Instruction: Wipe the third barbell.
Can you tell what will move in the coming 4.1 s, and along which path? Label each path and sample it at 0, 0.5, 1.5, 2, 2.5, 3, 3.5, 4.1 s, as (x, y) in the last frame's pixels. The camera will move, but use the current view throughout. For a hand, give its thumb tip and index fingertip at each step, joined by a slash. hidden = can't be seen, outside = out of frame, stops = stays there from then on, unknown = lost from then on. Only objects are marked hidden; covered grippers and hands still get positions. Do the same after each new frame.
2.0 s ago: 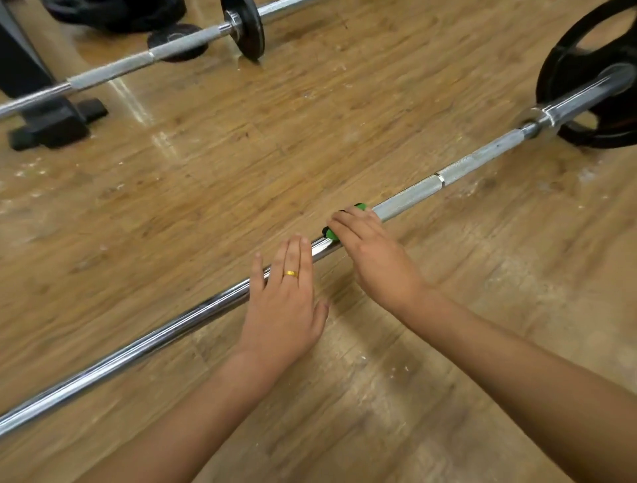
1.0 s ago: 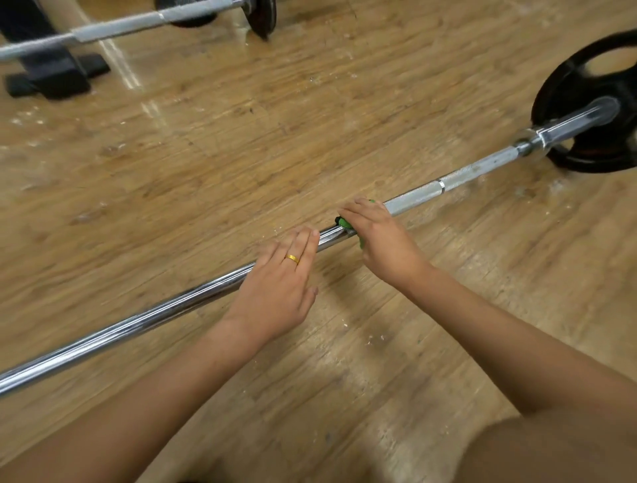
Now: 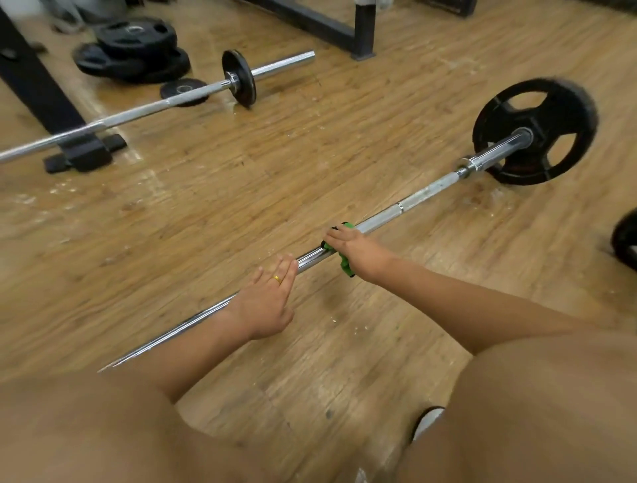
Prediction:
green and black cloth: (340, 249) (342, 248) (346, 236) (337, 244) (346, 257) (356, 273) (380, 278) (382, 294)
chrome barbell with large black plate: (313, 258) (316, 255) (320, 254) (319, 262) (330, 276) (341, 291) (361, 302) (368, 317)
left hand: (295, 306)/(294, 256) (310, 295)/(298, 250) (324, 298)/(297, 255) (329, 305)/(301, 260) (334, 324)/(311, 273) (357, 346)/(327, 295) (364, 356)/(346, 305) (365, 374)/(356, 319)
right hand: (354, 251)/(325, 231) (347, 249)/(329, 235) (335, 241)/(334, 219) (336, 254)/(331, 239) (348, 265)/(342, 252) (356, 287)/(349, 274) (380, 290)/(373, 277) (383, 307)/(377, 293)

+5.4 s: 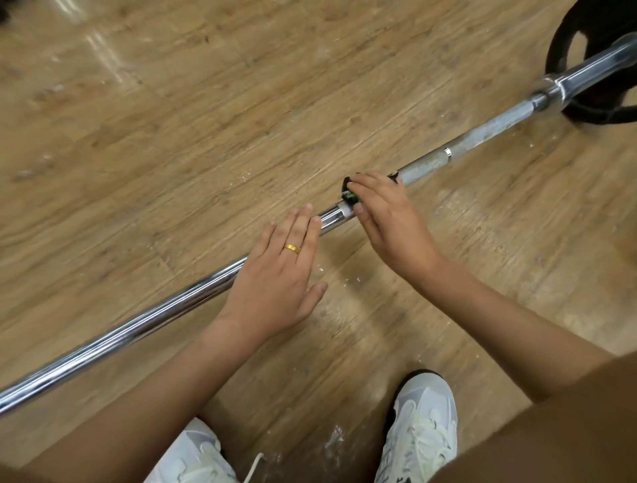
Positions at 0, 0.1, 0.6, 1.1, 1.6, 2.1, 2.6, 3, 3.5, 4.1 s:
green and black cloth: (358, 188) (344, 192) (364, 147) (319, 152) (326, 119) (316, 103) (335, 83) (341, 77) (351, 69) (343, 79)
chrome barbell with large black plate: (332, 217) (323, 215) (318, 187) (301, 172) (294, 150) (292, 128) (311, 106) (311, 100) (313, 98) (314, 103)
left hand: (321, 278)/(308, 216) (314, 269)/(304, 210) (305, 246)/(299, 188) (288, 229)/(287, 169) (280, 219)/(272, 153) (281, 187)/(277, 117) (317, 156)/(293, 94) (315, 155)/(290, 87) (304, 154)/(290, 87) (307, 159)/(291, 93)
right hand: (357, 204)/(352, 185) (344, 212)/(338, 192) (363, 159)/(359, 144) (321, 172)/(313, 154) (326, 128)/(323, 121) (317, 113)/(311, 108) (334, 97)/(326, 88) (339, 90)/(333, 77) (351, 76)/(344, 69) (345, 88)/(338, 77)

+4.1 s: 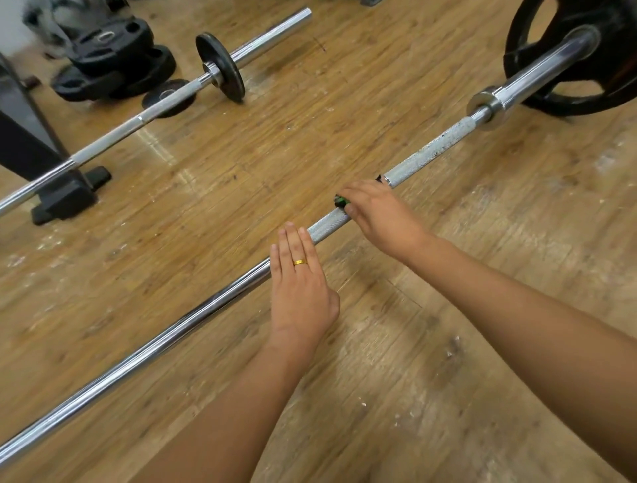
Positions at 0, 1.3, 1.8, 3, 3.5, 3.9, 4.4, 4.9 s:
green and black cloth: (348, 197) (385, 237) (404, 247) (479, 300) (499, 328) (496, 338) (478, 297) (436, 278)
chrome barbell with large black plate: (322, 228) (359, 269) (381, 279) (451, 341) (476, 369) (476, 374) (453, 340) (424, 313)
left hand: (324, 284)/(297, 228) (370, 333)/(337, 274) (389, 341)/(355, 285) (464, 411)/(416, 346) (494, 453)/(449, 379) (494, 455)/(451, 381) (466, 417)/(424, 347) (429, 405)/(407, 331)
right hand: (351, 207)/(344, 195) (387, 245)/(379, 236) (407, 259)/(394, 245) (484, 316)/(468, 294) (507, 350)/(488, 325) (502, 358)/(482, 336) (483, 309)/(469, 292) (438, 291)/(425, 277)

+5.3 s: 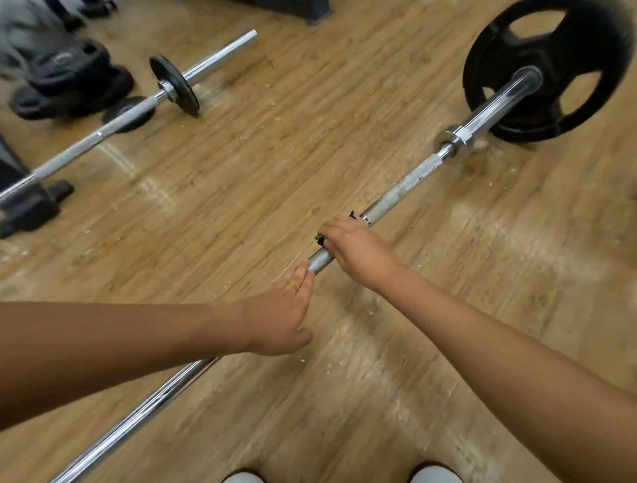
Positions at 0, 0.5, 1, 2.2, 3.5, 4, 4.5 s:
green and black cloth: (328, 234) (346, 209) (349, 197) (347, 198) (308, 184) (295, 177) (294, 166)
chrome barbell with large black plate: (318, 261) (336, 231) (331, 223) (334, 222) (296, 204) (283, 194) (280, 186)
left hand: (314, 322)/(309, 263) (344, 277)/(322, 235) (336, 264)/(311, 223) (343, 263)/(316, 222) (311, 236)/(277, 200) (301, 217)/(266, 184) (298, 216)/(260, 185)
right hand: (328, 242)/(323, 238) (353, 213)/(345, 208) (351, 204)/(345, 198) (352, 204)/(343, 198) (311, 189)/(308, 188) (298, 182)/(292, 179) (300, 168)/(296, 170)

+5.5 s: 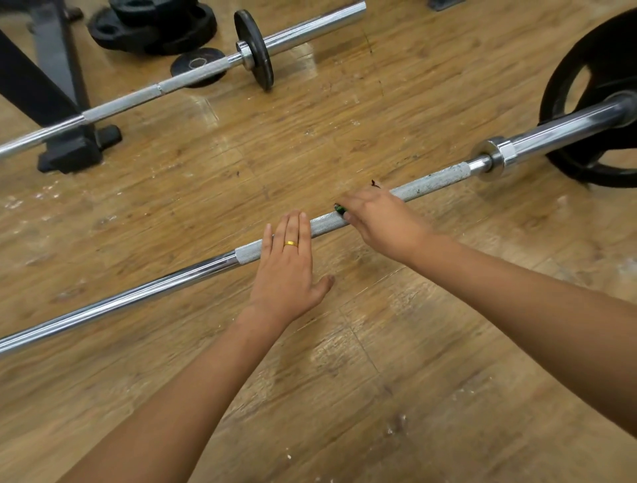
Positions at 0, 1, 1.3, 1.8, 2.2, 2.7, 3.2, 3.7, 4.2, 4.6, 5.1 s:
green and black cloth: (347, 204) (339, 181) (319, 183) (345, 166) (348, 167) (343, 197) (374, 229) (411, 248) (417, 254) (430, 249) (450, 247)
chrome barbell with large black plate: (323, 224) (312, 198) (302, 196) (311, 187) (311, 188) (317, 213) (340, 249) (375, 271) (378, 277) (391, 271) (400, 279)
left hand: (333, 271)/(300, 216) (320, 237)/(285, 186) (311, 238)/(282, 182) (307, 234)/(279, 175) (321, 226)/(281, 179) (333, 258)/(294, 206) (355, 296)/(314, 241) (388, 312)/(352, 264) (397, 322)/(353, 274) (408, 308)/(365, 264) (414, 326)/(371, 274)
right hand: (352, 212)/(345, 207) (344, 190)/(335, 176) (326, 196)/(315, 179) (350, 176)/(341, 160) (352, 173)/(346, 161) (353, 205)/(333, 185) (383, 240)/(366, 218) (417, 261)/(404, 242) (422, 270)/(408, 248) (436, 266)/(421, 244) (457, 260)/(442, 245)

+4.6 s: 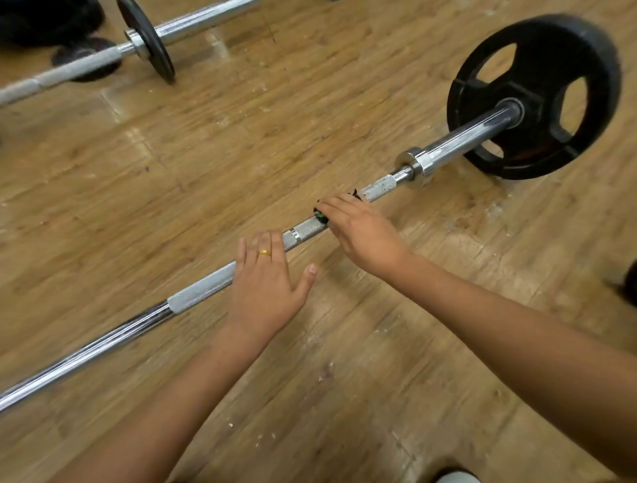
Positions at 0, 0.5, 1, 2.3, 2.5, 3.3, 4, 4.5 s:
green and black cloth: (328, 211) (346, 207) (365, 220) (411, 226) (425, 210) (405, 193) (383, 181) (358, 170)
chrome barbell with large black plate: (297, 235) (306, 241) (323, 252) (371, 262) (370, 257) (347, 241) (327, 222) (310, 205)
left hand: (312, 263)/(274, 232) (318, 277)/(280, 240) (334, 295)/(290, 255) (372, 314)/(350, 259) (370, 311)/(349, 255) (347, 299)/(329, 244) (327, 277)/(304, 226) (317, 252)/(286, 206)
right hand: (335, 224)/(322, 208) (351, 217)/(341, 207) (368, 232)/(355, 218) (417, 241)/(409, 222) (431, 224)/(424, 205) (414, 203)/(405, 188) (391, 191)/(381, 172) (363, 175)/(355, 167)

